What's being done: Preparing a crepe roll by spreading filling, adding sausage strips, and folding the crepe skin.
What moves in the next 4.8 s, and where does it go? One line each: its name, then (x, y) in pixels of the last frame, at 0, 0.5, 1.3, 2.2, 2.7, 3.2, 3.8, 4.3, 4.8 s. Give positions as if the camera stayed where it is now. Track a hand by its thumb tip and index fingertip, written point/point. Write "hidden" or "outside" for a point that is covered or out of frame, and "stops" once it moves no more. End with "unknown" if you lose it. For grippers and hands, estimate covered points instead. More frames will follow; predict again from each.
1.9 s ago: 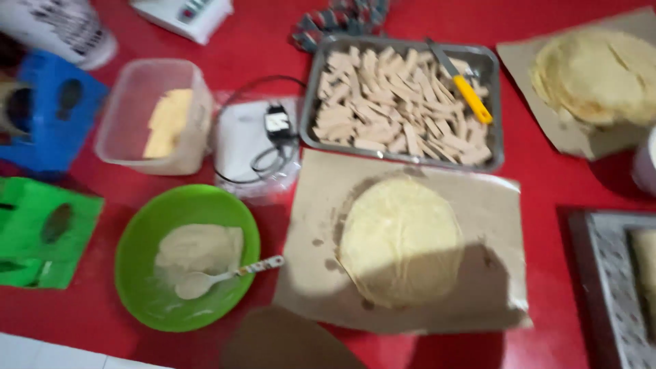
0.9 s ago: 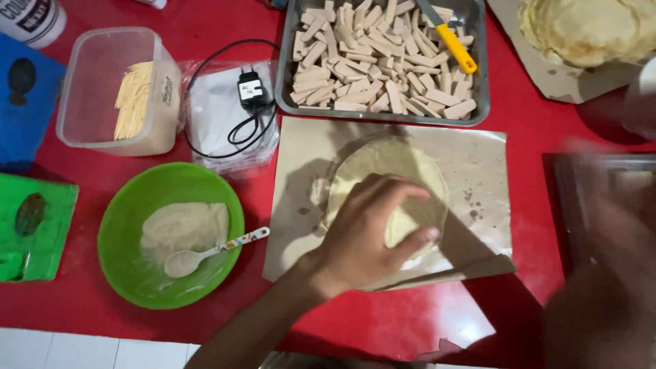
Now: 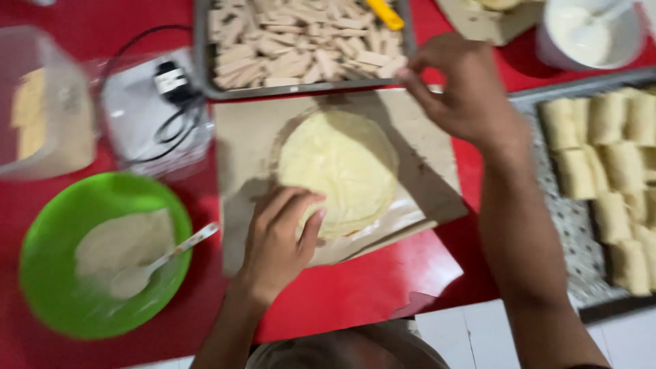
green plastic bowl: (106, 255) (106, 255) (139, 239) (200, 259) (226, 246) (248, 246) (251, 255) (244, 254) (259, 259)
white spoon with patterned handle: (164, 259) (164, 259) (133, 284) (250, 254) (291, 250) (288, 280) (314, 256) (307, 261) (293, 299)
left hand: (319, 205)/(323, 198) (331, 270)/(327, 267) (80, 319)/(67, 306) (62, 301)/(67, 274) (101, 266)/(112, 235) (129, 255)/(140, 215) (133, 259)/(150, 219) (124, 257)/(143, 217) (145, 253)/(163, 213)
right hand: (400, 68)/(407, 74) (407, 79)/(415, 86) (189, 269)/(172, 251) (308, 218)/(293, 221) (366, 217)/(330, 228) (342, 252)/(315, 256) (361, 226)/(345, 231) (378, 230)/(339, 235) (337, 264)/(322, 272)

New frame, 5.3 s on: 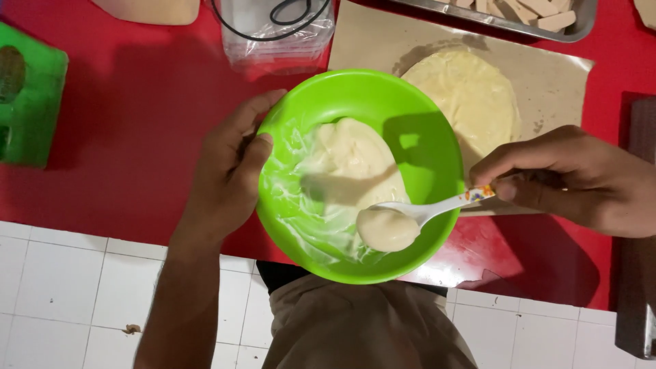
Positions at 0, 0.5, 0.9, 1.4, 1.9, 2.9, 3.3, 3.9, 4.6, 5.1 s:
green plastic bowl: (361, 176) (351, 176) (330, 169) (333, 167) (333, 166) (250, 145) (225, 140) (235, 141) (249, 136) (249, 136)
white spoon with patterned handle: (433, 209) (425, 191) (440, 194) (438, 187) (438, 190) (501, 136) (498, 142) (492, 145) (492, 149) (487, 146)
left hand: (267, 139)/(282, 97) (256, 142)/(267, 101) (236, 146)/(245, 103) (241, 144)/(247, 103) (242, 145)/(247, 105) (171, 151)/(166, 113) (158, 141)/(142, 115) (164, 213)/(171, 188) (392, 160)/(412, 150) (390, 157)/(404, 151)
right hand: (497, 189)/(466, 194) (500, 178)/(470, 172) (501, 182)/(478, 182) (501, 177)/(479, 175) (499, 179)/(477, 179) (545, 142)/(542, 145) (537, 151)/(537, 152) (530, 151)/(528, 152) (529, 154)/(526, 155) (526, 151)/(522, 152)

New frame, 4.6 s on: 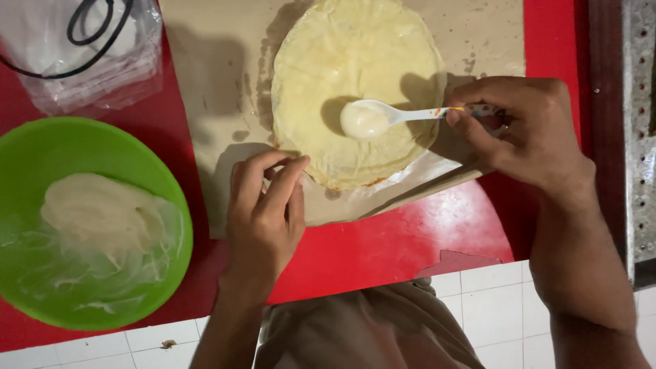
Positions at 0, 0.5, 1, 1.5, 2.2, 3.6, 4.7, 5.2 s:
white spoon with patterned handle: (412, 115) (405, 113) (404, 112) (402, 116) (405, 119) (404, 115) (433, 111) (439, 102)
left hand: (288, 174)/(305, 157) (284, 171)/(297, 159) (287, 170)/(296, 165) stops
right hand: (455, 111)/(453, 112) (450, 109)/(447, 110) (446, 109)/(443, 107) (445, 112)/(447, 109) (454, 110)/(455, 116) (462, 108)/(460, 116) (491, 101)/(480, 99) (501, 90)/(488, 99)

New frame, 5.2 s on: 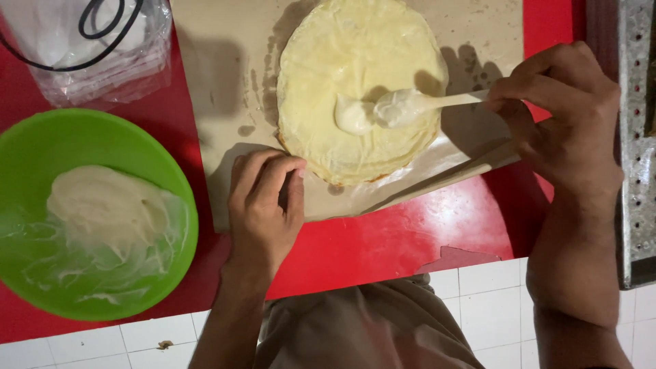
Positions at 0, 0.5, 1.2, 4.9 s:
white spoon with patterned handle: (443, 100) (445, 89) (427, 78) (64, 206)
left hand: (294, 165)/(302, 163) (291, 166)/(301, 165) (289, 173)/(295, 175) (248, 167)/(243, 163)
right hand: (503, 89)/(491, 97) (491, 89)/(495, 93) (469, 79)/(473, 79) unknown

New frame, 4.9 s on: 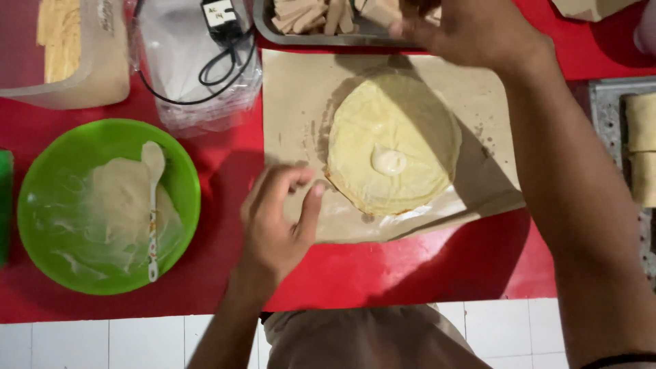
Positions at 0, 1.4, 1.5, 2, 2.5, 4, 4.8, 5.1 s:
pale sausage strip: hidden (391, 166) (390, 172) (387, 184) (388, 185) (394, 161) stops
pale sausage strip: hidden (397, 122) (394, 126) (384, 143) (383, 146) (391, 147) stops
left hand: (315, 184)/(310, 182) (385, 171)/(384, 157) (385, 177)/(384, 165) (382, 187)/(378, 180) (382, 190)/(373, 183) (389, 172)/(374, 162) (388, 178)/(377, 163) (384, 170)/(377, 161)

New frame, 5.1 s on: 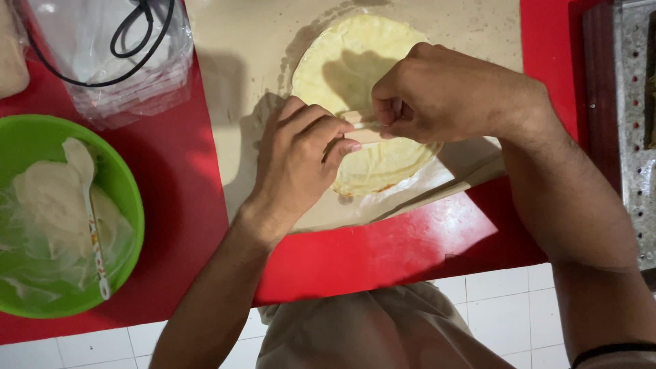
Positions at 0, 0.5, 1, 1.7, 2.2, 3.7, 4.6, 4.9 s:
left hand: (357, 142)/(347, 134) (354, 136)/(341, 142) (356, 137)/(341, 143) (357, 145)/(346, 99) (355, 145)/(352, 111) (334, 114)/(349, 108) (339, 121)/(348, 113) (335, 122)/(347, 117)
right hand: (388, 128)/(404, 129) (394, 123)/(405, 120) (396, 124)/(406, 117) (386, 138)/(382, 112) (388, 135)/(383, 114) (392, 106)/(391, 115) (390, 109)/(386, 115) (391, 113)/(390, 117)

